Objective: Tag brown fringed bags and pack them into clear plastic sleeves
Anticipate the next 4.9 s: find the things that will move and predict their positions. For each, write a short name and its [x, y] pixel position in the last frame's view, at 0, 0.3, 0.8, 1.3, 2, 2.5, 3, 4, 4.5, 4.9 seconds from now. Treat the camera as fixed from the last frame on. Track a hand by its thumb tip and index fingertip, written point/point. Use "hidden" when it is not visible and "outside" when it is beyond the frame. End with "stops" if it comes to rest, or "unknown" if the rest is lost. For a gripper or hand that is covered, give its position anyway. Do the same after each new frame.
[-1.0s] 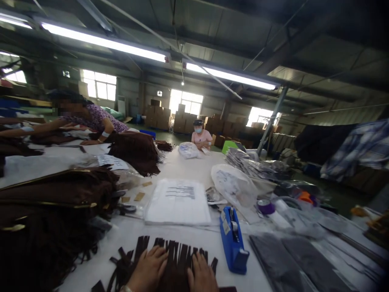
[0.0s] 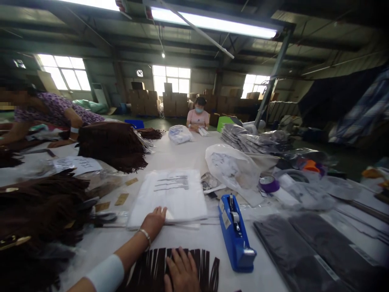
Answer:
brown fringed bag: [167, 277] [167, 277] [167, 277] [167, 277] [167, 277] outside outside outside stops
left hand: [157, 216]/[166, 209] [157, 255]/[164, 249] [156, 289]/[161, 270] [174, 268]/[180, 252] outside/[139, 270] outside outside outside outside outside
right hand: [164, 277]/[165, 259] [169, 278]/[167, 259] [179, 270]/[181, 253] outside/[187, 284] outside/[186, 284] outside outside outside outside outside

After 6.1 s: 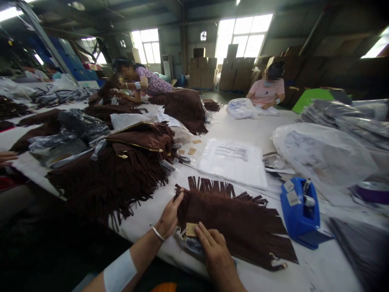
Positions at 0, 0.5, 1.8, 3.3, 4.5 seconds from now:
brown fringed bag: [231, 221] [230, 218] [215, 214] [216, 215] [200, 208]
left hand: [185, 195]/[187, 188] [215, 225]/[222, 213] [242, 253]/[245, 259] [206, 195]/[215, 189] [189, 192]/[197, 190]
right hand: [208, 243]/[196, 227] [218, 262]/[212, 241] [241, 232]/[239, 211] [235, 230]/[224, 208] [206, 224]/[197, 210]

